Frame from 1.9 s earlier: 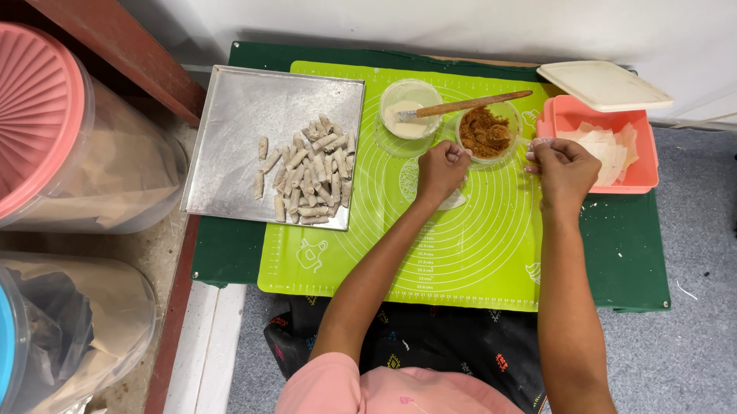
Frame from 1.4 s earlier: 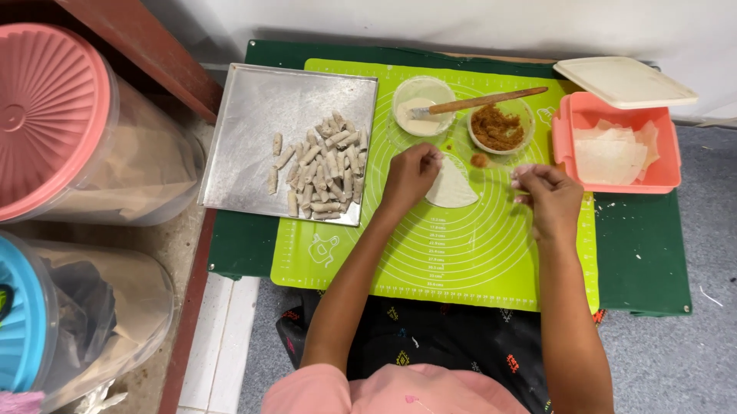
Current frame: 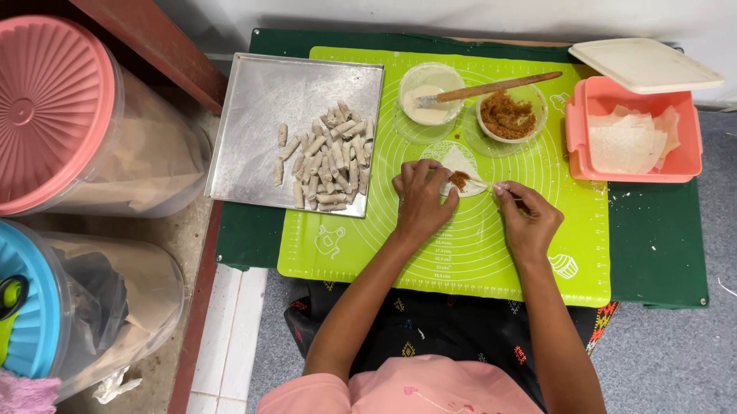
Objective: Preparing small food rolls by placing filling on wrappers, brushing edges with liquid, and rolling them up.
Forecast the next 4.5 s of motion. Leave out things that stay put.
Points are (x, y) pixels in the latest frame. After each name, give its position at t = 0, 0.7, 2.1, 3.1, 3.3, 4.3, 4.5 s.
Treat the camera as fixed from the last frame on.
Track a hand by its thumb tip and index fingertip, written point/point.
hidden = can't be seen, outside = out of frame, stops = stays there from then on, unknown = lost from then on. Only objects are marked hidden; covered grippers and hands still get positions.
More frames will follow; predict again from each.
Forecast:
wooden-handled pastry brush: (488, 89) (488, 89) (488, 89) (497, 125) (526, 122) (532, 166) (536, 170)
small clear plastic spoon: (478, 184) (486, 181) (522, 127) hidden hidden (519, 131) (519, 131)
left hand: (452, 191)/(448, 180) (457, 195)/(448, 177) (451, 140)/(449, 135) (409, 117)/(409, 123) (409, 113)/(408, 123) (441, 175)/(432, 168) (440, 176)/(431, 169)
right hand: (498, 189)/(503, 183) (503, 186)/(509, 182) (535, 112)/(551, 98) (522, 122)/(518, 119) (558, 117)/(551, 117) (564, 166)/(561, 164) (568, 170)/(565, 168)

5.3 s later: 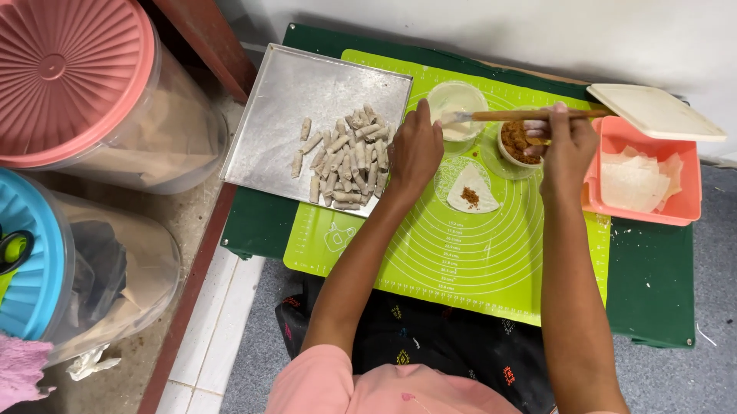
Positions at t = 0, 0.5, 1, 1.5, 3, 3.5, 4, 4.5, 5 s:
left hand: (437, 125)/(426, 103) (440, 126)/(425, 107) (439, 168)/(438, 164) (465, 201)/(468, 196) (467, 214)/(470, 200) (469, 208)/(470, 208) (464, 203)/(457, 207) (460, 203)/(464, 201) (462, 198)/(460, 200)
right hand: (559, 106)/(544, 111) (551, 110)/(549, 108) (448, 207)/(462, 204) (475, 205)/(481, 208) (476, 210)/(473, 201) (480, 220)/(479, 207) (483, 204)/(486, 204) (480, 211)/(483, 201) (481, 203)/(485, 196)

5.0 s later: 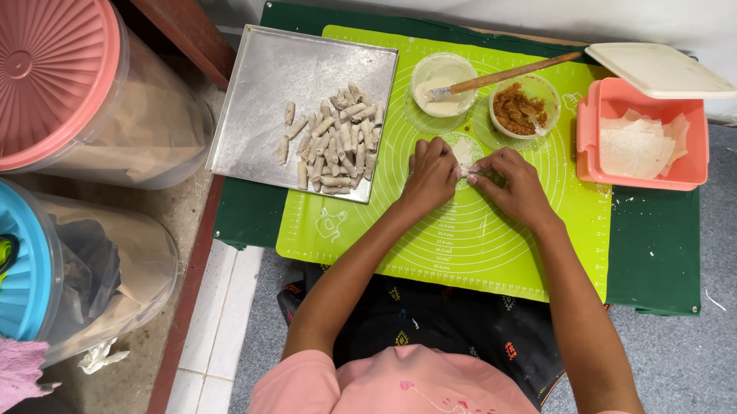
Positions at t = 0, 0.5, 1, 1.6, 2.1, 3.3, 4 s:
left hand: (454, 175)/(452, 177) (457, 172)/(455, 175) (455, 171)/(455, 166) (458, 171)/(456, 166) (458, 167)/(458, 165) (459, 162)/(457, 162) (461, 164)/(462, 157)
right hand: (473, 179)/(477, 171) (477, 173)/(479, 167) (469, 168)/(470, 162) (471, 172)/(471, 165) (470, 170)/(470, 163) (468, 168)/(469, 158) (473, 160)/(473, 155)

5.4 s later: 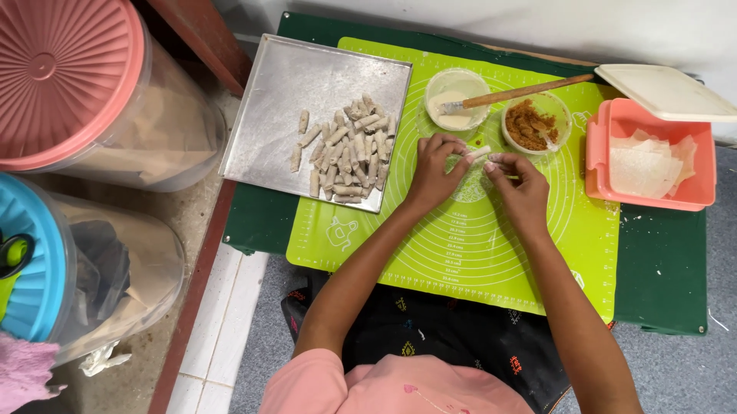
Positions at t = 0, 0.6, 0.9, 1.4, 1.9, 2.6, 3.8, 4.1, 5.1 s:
white triangular pastry wrapper: (477, 154) (389, 142) (327, 163) hidden hidden hidden hidden hidden hidden
white triangular pastry wrapper: hidden hidden hidden hidden hidden (659, 161) (626, 165) (496, 188) (484, 190)
left hand: (471, 160)/(464, 159) (387, 153)/(380, 151) (318, 168)/(317, 168) (319, 168)/(312, 161) (458, 166)/(446, 180) (628, 156)/(627, 161) (613, 149)/(608, 143) (484, 192)/(487, 156) (479, 166)/(483, 158)
right hand: (486, 167)/(494, 160) (398, 151)/(405, 143) (341, 167)/(341, 156) (349, 172)/(359, 153) (507, 161)/(502, 172) (655, 168)/(662, 176) (634, 173)/(674, 167) (508, 186)/(526, 178) (553, 169)/(569, 153)

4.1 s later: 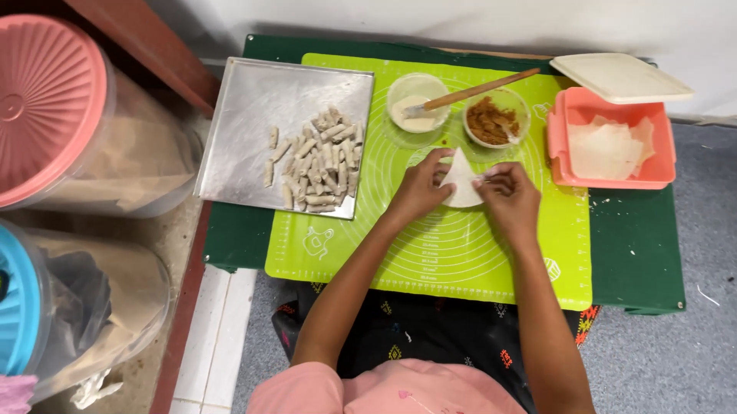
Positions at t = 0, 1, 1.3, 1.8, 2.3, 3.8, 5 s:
small clear plastic spoon: (508, 132) (508, 132) (509, 135) (516, 140) (512, 139) (463, 190) (462, 192)
white triangular pastry wrapper: (461, 184) (449, 187) (451, 194) (451, 194) (451, 194) (440, 184) (441, 187)
left hand: (454, 190)/(453, 155) (445, 164)/(448, 156) (471, 138)/(464, 147) (467, 153)/(461, 160) (469, 155)/(464, 162) (435, 194)/(432, 181) (417, 198)/(420, 193)
right hand: (474, 182)/(491, 173) (517, 161)/(528, 144) (510, 140)/(521, 135) (528, 147)/(535, 142) (523, 142)/(526, 137) (482, 197)/(486, 192) (480, 197)/(483, 193)

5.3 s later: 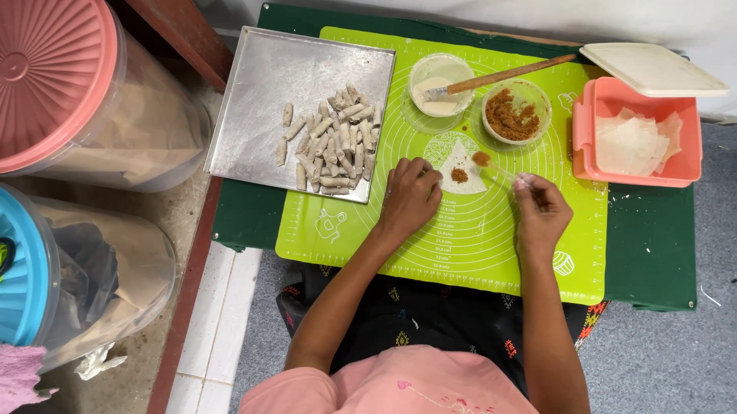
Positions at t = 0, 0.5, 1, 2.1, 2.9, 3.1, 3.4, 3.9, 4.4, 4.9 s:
wooden-handled pastry brush: (499, 76) (499, 76) (499, 76) (507, 98) (564, 137) (555, 158) (539, 163) (535, 164) (563, 167) (532, 100)
small clear plastic spoon: (500, 170) (544, 133) (536, 128) (536, 128) (536, 128) (536, 128) (536, 128) (536, 128) (536, 128) hidden
left hand: (435, 186)/(440, 182) (493, 143)/(498, 124) (480, 130)/(490, 116) (421, 110)/(420, 112) (414, 104)/(419, 108) (426, 143)/(422, 144) (443, 170)/(438, 159) (440, 169)/(437, 159) (438, 168)/(436, 160) (421, 107)/(413, 89)
right hand: (517, 181)/(524, 177) (563, 138)/(572, 138) (573, 126)/(579, 121) (529, 100)/(524, 98) (625, 137)/(600, 150) (609, 157)/(584, 169) (588, 162)/(569, 169) (580, 168)/(565, 170) (615, 175)/(596, 179) (586, 86)/(561, 104)

